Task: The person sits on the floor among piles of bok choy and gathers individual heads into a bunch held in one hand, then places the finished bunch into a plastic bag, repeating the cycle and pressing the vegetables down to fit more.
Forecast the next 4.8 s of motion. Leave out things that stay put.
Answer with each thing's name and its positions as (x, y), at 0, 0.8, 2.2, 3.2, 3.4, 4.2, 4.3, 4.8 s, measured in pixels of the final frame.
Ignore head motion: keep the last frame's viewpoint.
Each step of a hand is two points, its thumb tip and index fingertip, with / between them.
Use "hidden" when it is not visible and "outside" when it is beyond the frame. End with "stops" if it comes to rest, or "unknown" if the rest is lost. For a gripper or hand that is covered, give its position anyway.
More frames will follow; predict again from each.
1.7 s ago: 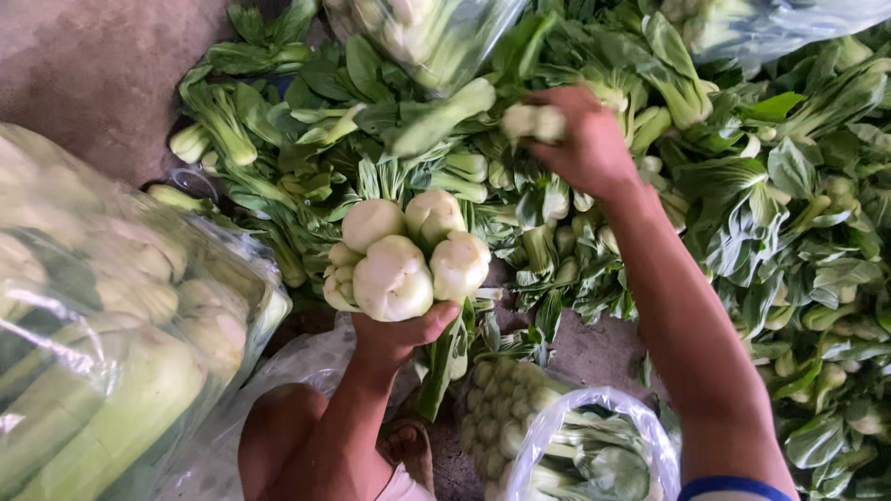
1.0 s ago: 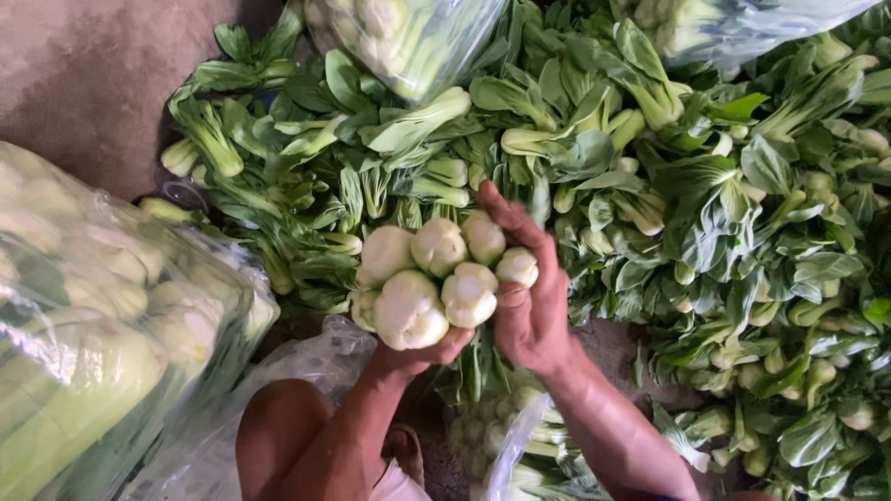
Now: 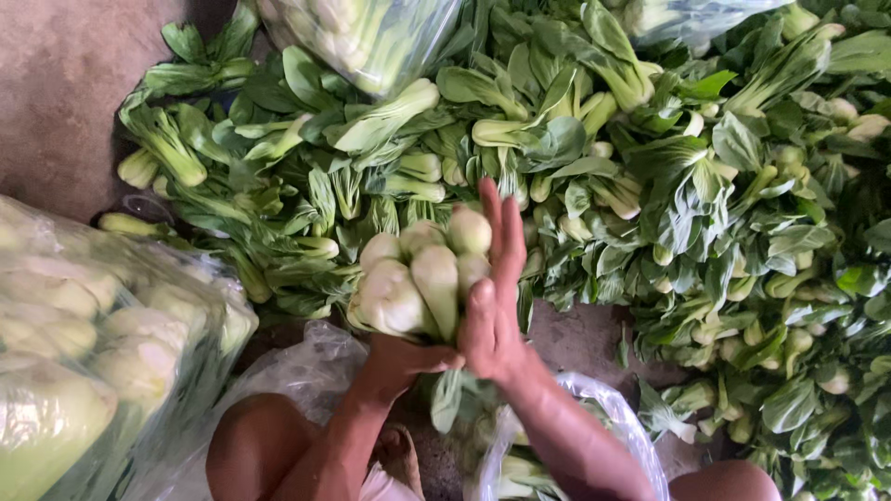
bunch of bok choy: (425, 285) (338, 282) outside (547, 472) (558, 475) (547, 428) (537, 421) (495, 385)
clear plastic bag of bok choy: (550, 445) (550, 445) (550, 445) (598, 461) (602, 459) (611, 451) (605, 444) (533, 402)
left hand: (453, 344)/(438, 276) (362, 312)/(343, 260) outside/(493, 496) outside/(554, 463) (580, 483)/(544, 420) (615, 447)/(620, 404) (605, 441)/(605, 397) (498, 494)/(502, 494)
right hand: (476, 297)/(507, 198) (438, 69)/(472, 85) outside/(632, 434) (632, 443)/(636, 447) (640, 449)/(643, 449) (648, 438)/(661, 450) (651, 451)/(665, 440) outside

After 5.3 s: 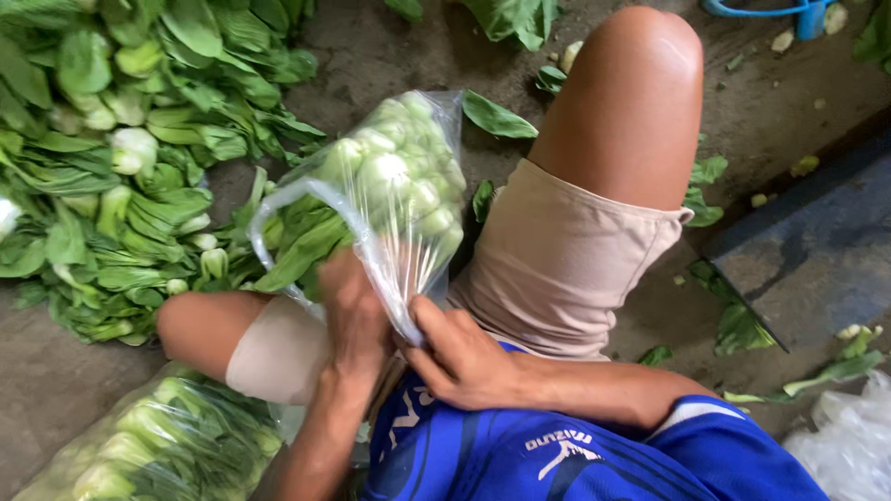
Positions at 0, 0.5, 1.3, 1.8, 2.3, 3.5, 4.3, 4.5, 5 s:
bunch of bok choy: (327, 223) (329, 229) (395, 219) hidden hidden hidden hidden hidden hidden
clear plastic bag of bok choy: (369, 209) (356, 239) (393, 233) (392, 214) (329, 270) stops
bunch of bok choy: hidden hidden hidden hidden hidden (192, 279) (161, 320) (161, 307) (140, 311)
small bok choy head: hidden hidden hidden hidden hidden (164, 65) (186, 67) (167, 91) (135, 108)
left hand: (434, 257)/(399, 218) (426, 212)/(390, 170) (351, 261)/(320, 248) (348, 254)/(341, 233) (225, 225)/(212, 227) (181, 270)/(179, 247) (152, 302)/(142, 298) (154, 292)/(139, 283) (145, 312)/(128, 290)
right hand: (410, 349)/(415, 329) (345, 244)/(350, 115) (448, 171)/(459, 156) (449, 251)/(401, 239) (216, 124)/(215, 97) (198, 151)/(187, 125) (143, 101)/(114, 44) (161, 139)/(83, 49) (131, 135)/(76, 106)

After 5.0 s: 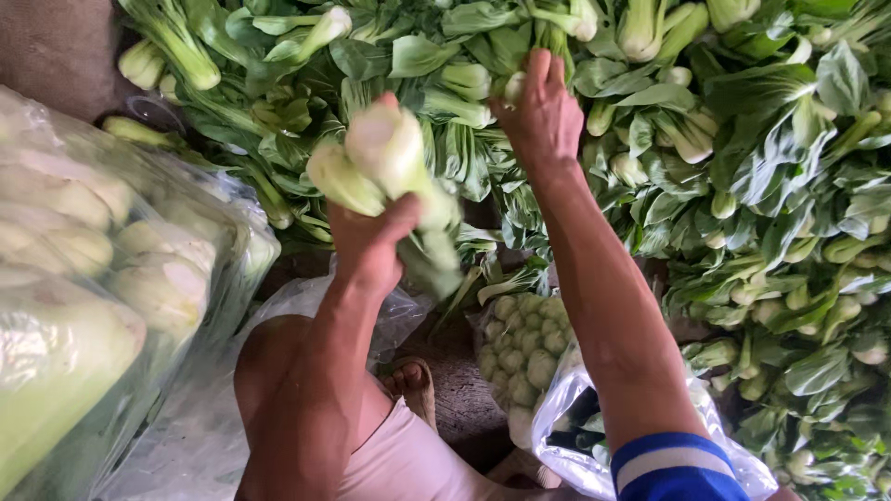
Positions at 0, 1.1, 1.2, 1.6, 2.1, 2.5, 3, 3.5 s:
bunch of bok choy: (383, 174) (406, 179) (423, 192) (487, 278) (501, 215) (460, 238) (354, 198) (399, 203)
small bok choy head: (515, 90) (498, 133) (527, 120) (560, 229) (608, 259) (475, 254) (351, 187) (431, 217)
pair of bok choy heads: hidden (560, 120) (560, 120) (560, 120) (560, 120) (560, 120) (583, 120) (637, 102)
left hand: (416, 197)/(396, 146) (440, 191)/(412, 135) (461, 217)/(436, 149) (476, 312)/(511, 237) (522, 257)/(497, 179) (479, 288)/(475, 208) (378, 209)/(356, 168) (447, 215)/(432, 175)
right hand: (487, 84)/(531, 51) (471, 142)/(512, 115) (522, 114)/(533, 107) (570, 201)/(551, 232) (609, 254)/(618, 200) (557, 308)/(534, 202) (556, 94)/(566, 101) (610, 68)/(635, 62)

